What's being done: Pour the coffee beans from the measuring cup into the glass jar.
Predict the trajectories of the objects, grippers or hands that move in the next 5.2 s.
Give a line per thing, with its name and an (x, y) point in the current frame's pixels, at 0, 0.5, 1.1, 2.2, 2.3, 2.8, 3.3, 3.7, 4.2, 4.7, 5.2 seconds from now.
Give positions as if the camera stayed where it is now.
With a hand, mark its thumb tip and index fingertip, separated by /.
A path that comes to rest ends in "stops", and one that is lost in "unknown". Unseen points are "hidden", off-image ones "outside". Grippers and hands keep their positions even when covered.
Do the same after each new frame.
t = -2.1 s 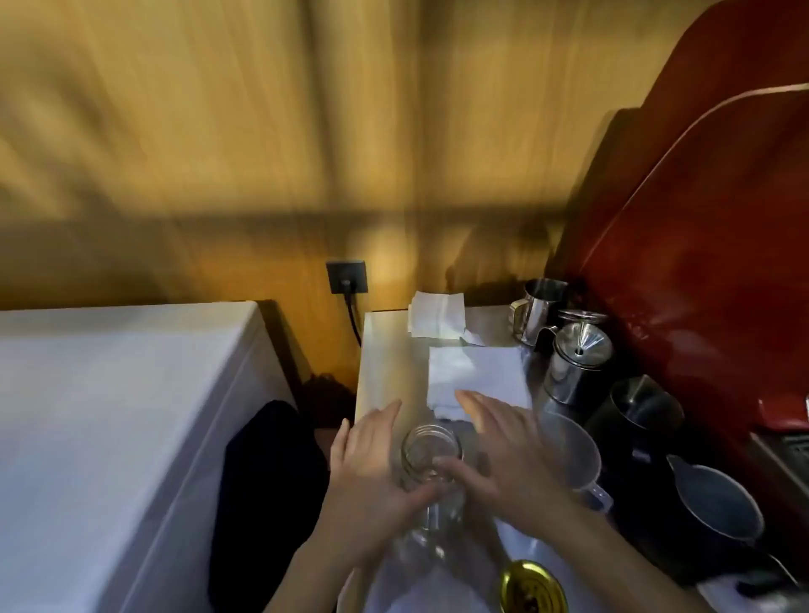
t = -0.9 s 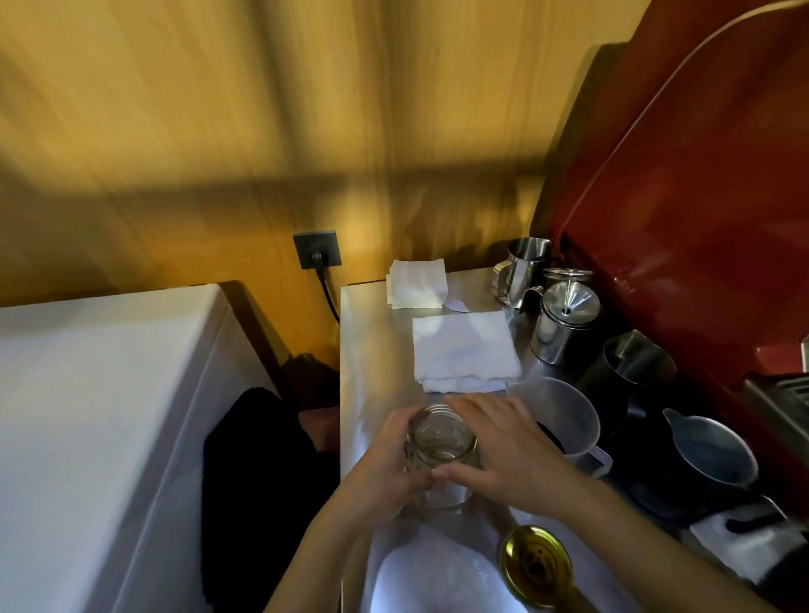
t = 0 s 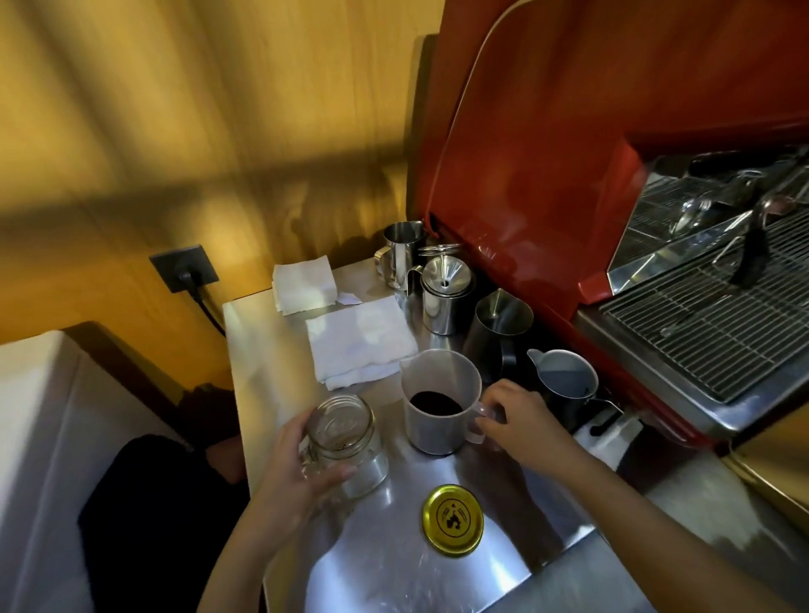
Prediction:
translucent plastic measuring cup: (440, 402) (435, 386) (411, 360) (341, 369) (339, 370) (323, 375) (319, 381) (312, 384) (313, 388) stops
left hand: (362, 474)/(329, 407) (362, 468)/(331, 409) (376, 474)/(337, 410) stops
right hand: (475, 418)/(484, 420) (463, 361)/(466, 375) (425, 316)/(458, 332) (328, 353)/(361, 329) (326, 355)/(360, 332) (311, 377)/(342, 351) (309, 381)/(341, 354) (310, 389)/(336, 362) stops

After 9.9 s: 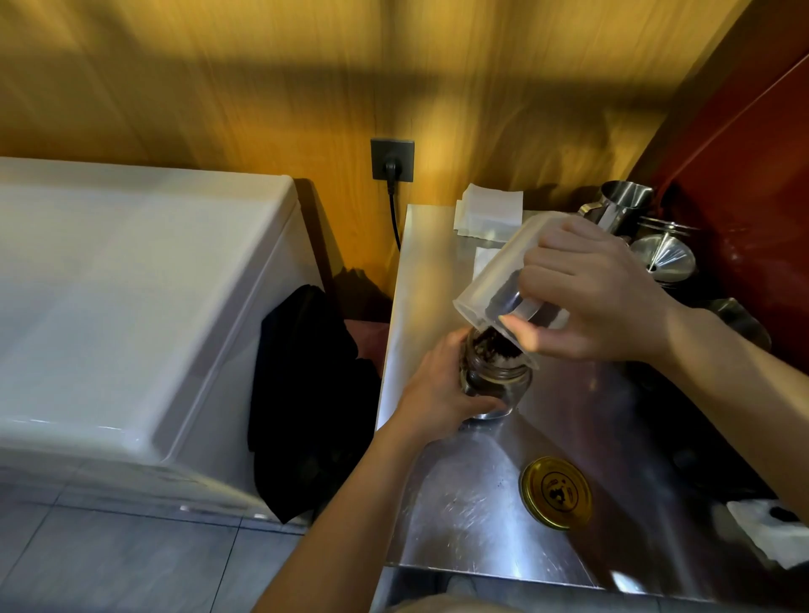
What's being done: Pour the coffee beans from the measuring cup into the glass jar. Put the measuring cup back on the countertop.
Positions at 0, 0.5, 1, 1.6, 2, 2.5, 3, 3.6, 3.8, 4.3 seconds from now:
translucent plastic measuring cup: (526, 283) (526, 279) (526, 277) (532, 281) (536, 279) (537, 291) (596, 338) (607, 373) stops
right hand: (502, 298)/(537, 293) (503, 302)/(541, 294) (506, 306)/(539, 296) (513, 323)/(551, 311) (521, 332)/(562, 326) (531, 338)/(575, 336) (648, 321)/(647, 352) (659, 386)/(647, 390) (659, 408)/(668, 401) (529, 513)/(561, 445)

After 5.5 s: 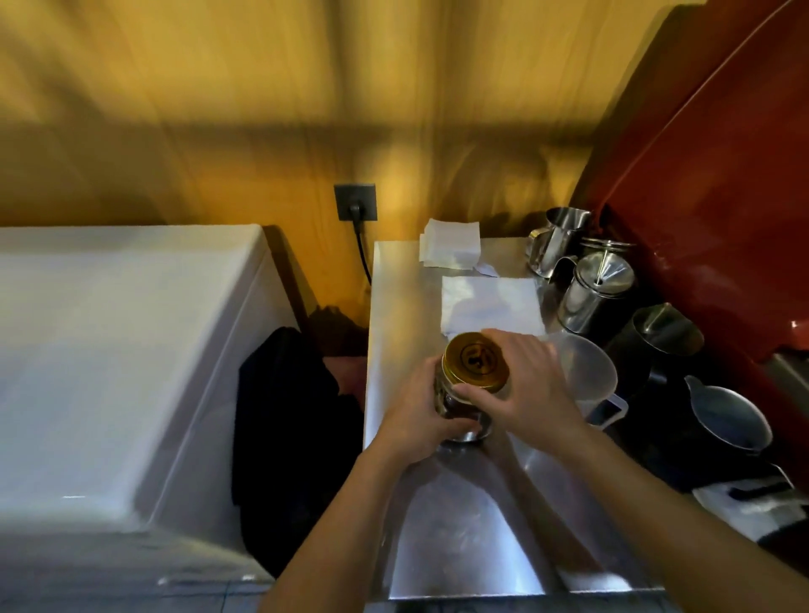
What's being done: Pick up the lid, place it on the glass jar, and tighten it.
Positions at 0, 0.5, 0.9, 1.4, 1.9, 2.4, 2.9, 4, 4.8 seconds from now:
gold metal jar lid: (477, 361) (473, 365) (472, 366) (472, 371) (471, 372) (472, 374) (472, 373) (472, 378) (474, 383)
right hand: (453, 385)/(474, 337) (461, 389)/(457, 340) (463, 394)/(455, 347) (464, 395)/(447, 341) (466, 399)/(447, 346) (475, 403)/(446, 354) (455, 404)/(448, 337) (462, 416)/(435, 349) (488, 404)/(430, 373)

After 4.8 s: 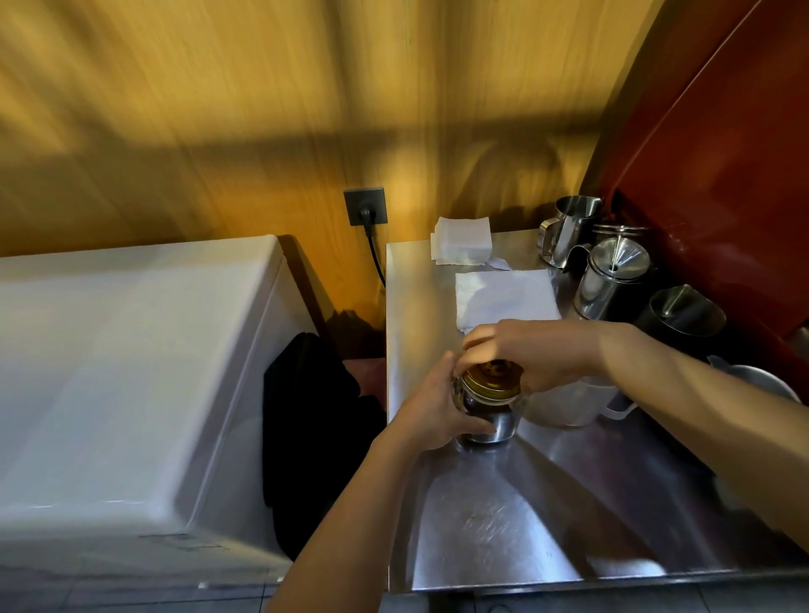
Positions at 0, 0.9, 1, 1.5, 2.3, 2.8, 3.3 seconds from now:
right hand: (508, 394)/(449, 367) (482, 405)/(455, 352) (494, 405)/(452, 348) (442, 382)/(482, 344) (459, 396)/(469, 346) (463, 394)/(485, 359) (459, 393)/(467, 333)

